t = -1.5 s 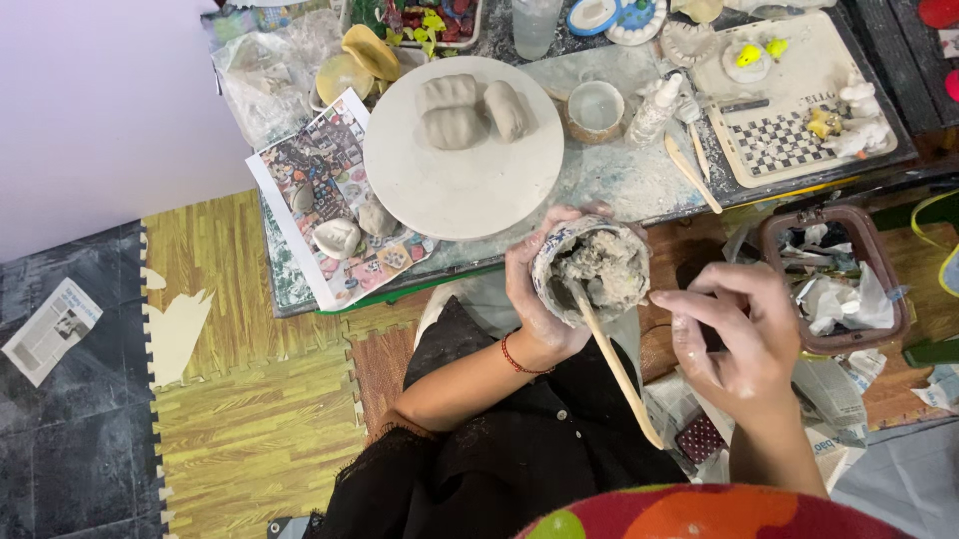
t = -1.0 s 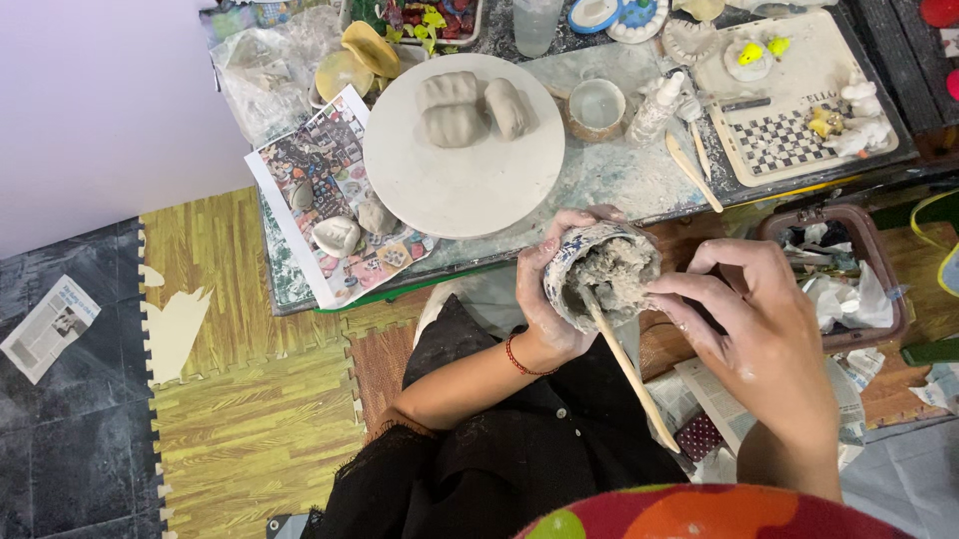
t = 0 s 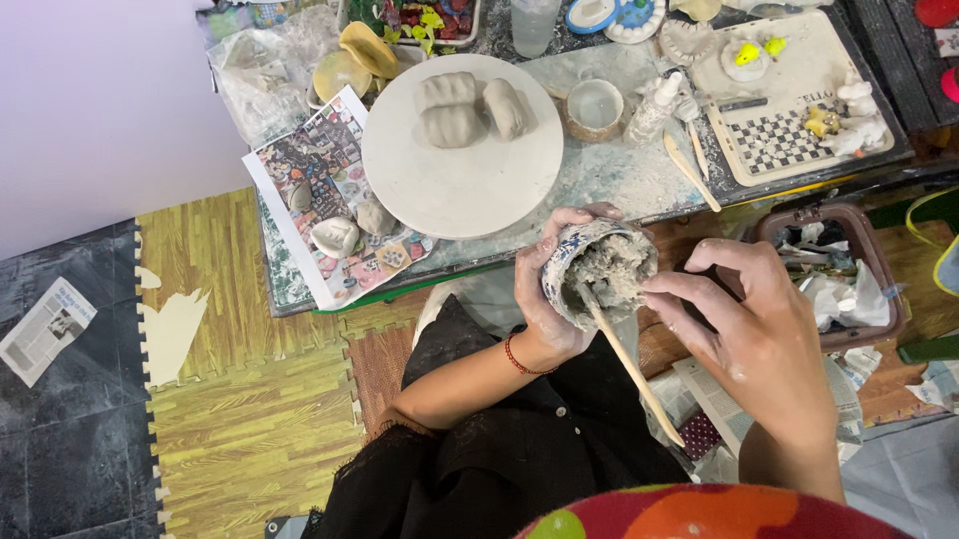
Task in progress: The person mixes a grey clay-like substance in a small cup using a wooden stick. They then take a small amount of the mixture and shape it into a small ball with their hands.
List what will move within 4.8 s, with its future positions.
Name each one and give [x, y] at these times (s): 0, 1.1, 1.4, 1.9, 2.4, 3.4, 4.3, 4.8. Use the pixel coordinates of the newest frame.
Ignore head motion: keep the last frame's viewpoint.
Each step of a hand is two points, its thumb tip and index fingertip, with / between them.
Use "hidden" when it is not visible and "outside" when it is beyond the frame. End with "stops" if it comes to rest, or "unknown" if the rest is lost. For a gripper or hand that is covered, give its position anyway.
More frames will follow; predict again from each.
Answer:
small blue-and-white cup of clay mixture: [598, 275] [595, 280] [594, 279] [593, 283] [596, 283] [597, 273] [614, 245] [608, 225]
wooden mixing stick: [631, 367] [645, 362] [648, 360] [644, 367] [644, 368] [635, 365] [640, 324] [639, 239]
left hand: [541, 239]/[590, 222] [539, 260]/[577, 233] [541, 260]/[574, 234] [534, 268]/[572, 241] [539, 267]/[578, 239] [537, 241]/[584, 220] [564, 210]/[615, 193] [609, 259]/[594, 196]
right hand: [651, 304]/[657, 280] [649, 305]/[659, 277] [642, 303]/[656, 281] [641, 309]/[657, 278] [655, 306]/[666, 279] [654, 304]/[663, 274] [683, 282]/[696, 259] [680, 232]/[690, 219]

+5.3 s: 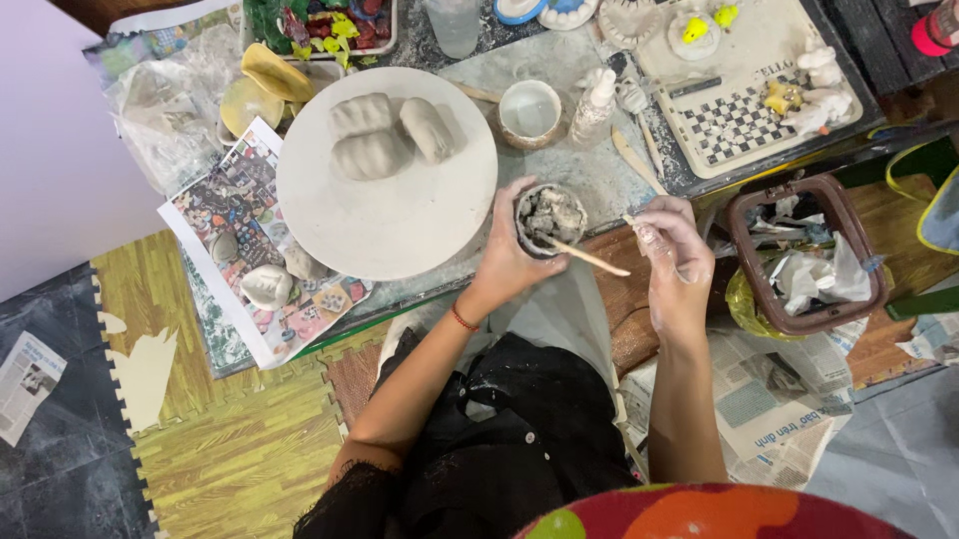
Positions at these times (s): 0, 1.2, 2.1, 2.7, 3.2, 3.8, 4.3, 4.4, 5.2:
small blue-and-white cup of clay mixture: [550, 219] [553, 195] stops
wooden mixing stick: [583, 255] hidden [588, 221] stops
left hand: [567, 260]/[532, 178] [598, 296]/[602, 239] [561, 258]/[581, 254] [549, 245]/[565, 237] [541, 240]/[559, 229] [556, 235]/[564, 218] [588, 263]/[559, 183] [586, 261]/[550, 181] [580, 242]/[557, 181]
right hand: [637, 231]/[634, 221] [674, 287]/[631, 271] [685, 307]/[637, 300] [690, 311]/[678, 330] [669, 294]/[662, 308] [650, 293]/[633, 300] [766, 298]/[664, 288] [791, 267]/[692, 250] [657, 265]/[646, 240]

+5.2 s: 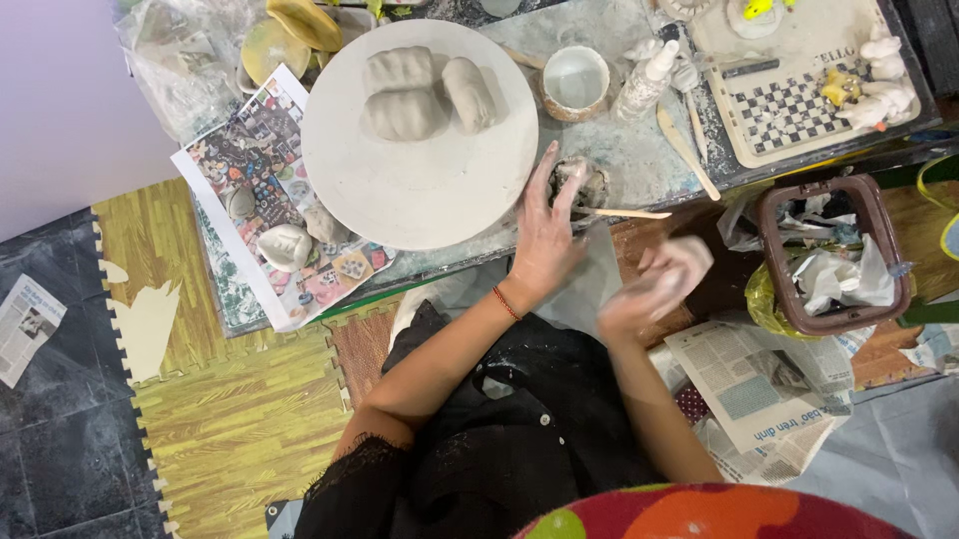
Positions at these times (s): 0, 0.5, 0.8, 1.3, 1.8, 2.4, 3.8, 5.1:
wooden mixing stick: [622, 213] [621, 217] [619, 225] [621, 243] [613, 255] [605, 228] [599, 242] [599, 242]
small grey clay lump with yellow fleck: hidden hidden hidden hidden hidden [612, 183] [625, 284] [647, 299]
left hand: [597, 228]/[580, 163] [589, 220]/[549, 172] [596, 232]/[546, 174] [595, 238]/[567, 195] [596, 243]/[574, 197] [602, 240]/[560, 175] [600, 307]/[514, 195] [617, 323]/[532, 238]
right hand: [681, 260]/[671, 232] [580, 255]/[581, 221] [642, 259]/[647, 234] [607, 207]/[618, 183] [597, 227]/[618, 181] [610, 196]/[630, 170] [622, 311]/[688, 296] [644, 303]/[650, 287]

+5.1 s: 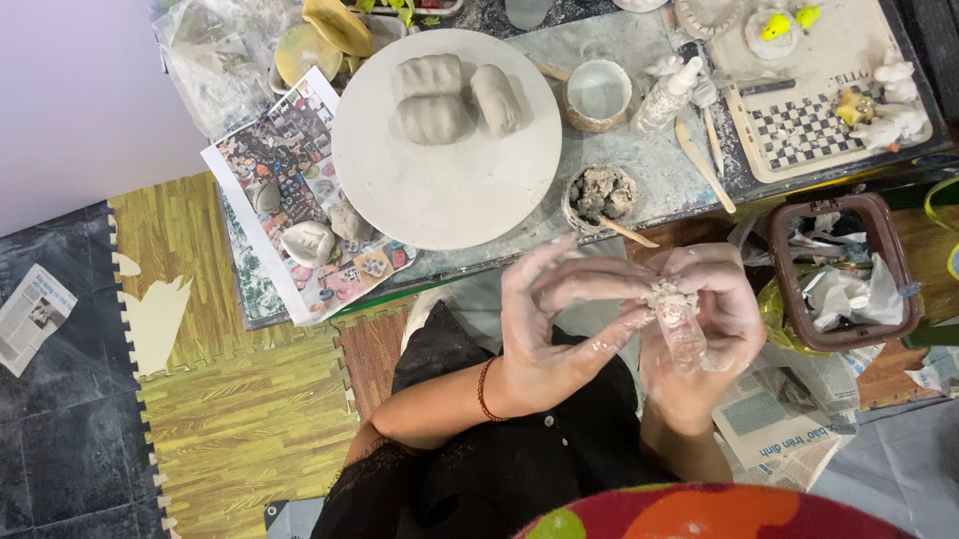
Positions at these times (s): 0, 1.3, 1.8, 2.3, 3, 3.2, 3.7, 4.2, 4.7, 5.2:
small grey clay lump with yellow fleck: [668, 296] [618, 253] [610, 245] [662, 208] [645, 196] [654, 232] [655, 297] [652, 297] [600, 221] [634, 221]
crumbly bit of wet grey clay: hidden hidden hidden hidden hidden hidden hidden [683, 291] [740, 305] [588, 300]
left hand: [638, 320]/[562, 234] [592, 267]/[550, 179] [581, 258]/[551, 179] [502, 231]/[605, 182] [523, 228]/[604, 172] [595, 286]/[600, 201] [635, 333]/[584, 248] [635, 325]/[593, 249] [579, 245]/[592, 198] [504, 244]/[623, 199]
right hand: [665, 301]/[669, 287] [754, 315]/[725, 308] [771, 316]/[675, 308] [603, 370]/[594, 279] [666, 318]/[675, 280] [663, 278]/[731, 245] [658, 315]/[686, 286] [678, 288]/[688, 279] [755, 318]/[703, 251] [582, 295]/[645, 210]

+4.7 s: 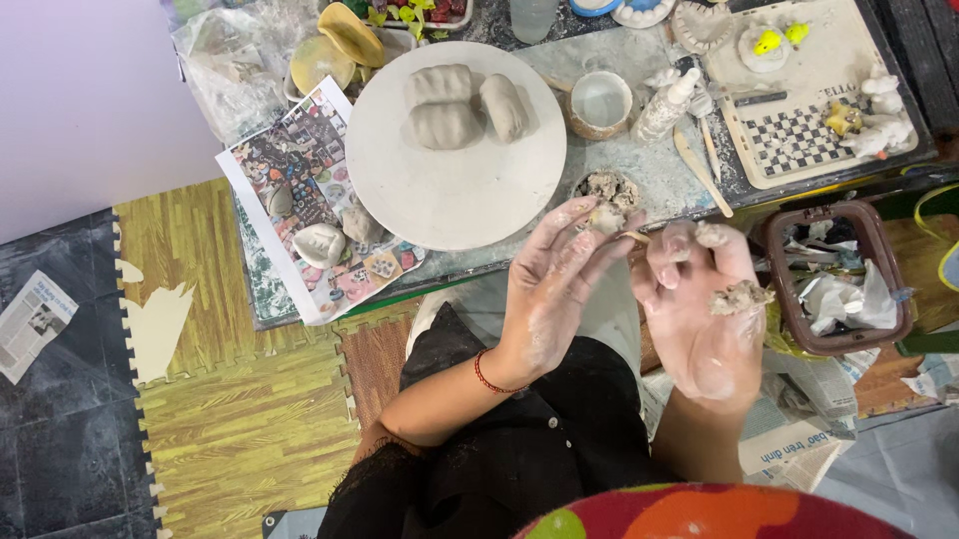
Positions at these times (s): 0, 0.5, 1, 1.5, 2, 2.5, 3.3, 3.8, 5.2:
small grey clay lump with yellow fleck: [605, 220] [638, 219] [618, 211] [602, 208] [602, 218] [613, 218] [615, 208] [620, 204] hidden
crumbly bit of wet grey clay: [740, 298] [594, 296] [585, 299] [578, 294] [580, 300] [592, 300] [580, 295] [582, 296] [607, 325]
left hand: [586, 243]/[598, 199] [514, 241]/[627, 199] [507, 236]/[612, 187] [495, 240]/[596, 179] [492, 245]/[597, 188] [505, 240]/[605, 188] [495, 248]/[586, 183] [501, 241]/[598, 184] [595, 288]/[654, 256]
right hand: [755, 309]/[704, 248] [588, 292]/[648, 211] [596, 309]/[611, 220] [635, 305]/[655, 221] [593, 316]/[703, 289] [630, 344]/[660, 224] [597, 324]/[615, 320] [597, 332]/[622, 314] [673, 323]/[678, 256]

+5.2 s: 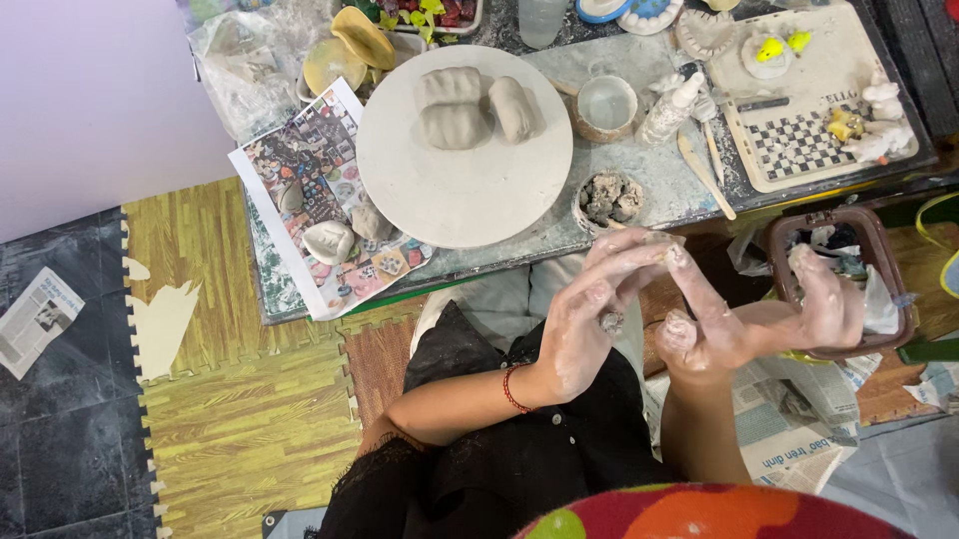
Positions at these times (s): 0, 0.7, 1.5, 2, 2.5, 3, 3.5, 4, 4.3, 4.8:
small grey clay lump with yellow fleck: hidden [629, 233] [618, 222] [545, 189] [518, 216] [528, 216] [555, 195] [553, 194] [574, 204] [582, 209]
crumbly bit of wet grey clay: [611, 322] [598, 308] [584, 292] [556, 280] [539, 279] [546, 278] [569, 279] [555, 275] [565, 282] [552, 277]
left hand: [599, 285]/[657, 255] [612, 263]/[638, 256] [532, 244]/[606, 236] [457, 264]/[511, 178] [461, 322]/[475, 208] [464, 316]/[482, 201] [454, 270]/[525, 165] [447, 255]/[525, 161] [455, 248]/[560, 166] [460, 244]/[570, 174]
right hand: [676, 320]/[681, 255] [773, 323]/[754, 265] [714, 338]/[732, 272] [598, 344]/[645, 283] [580, 353]/[629, 294] [582, 336]/[632, 271] [661, 323]/[597, 289] [648, 331]/[602, 301] [642, 337]/[585, 293] [695, 328]/[591, 283]

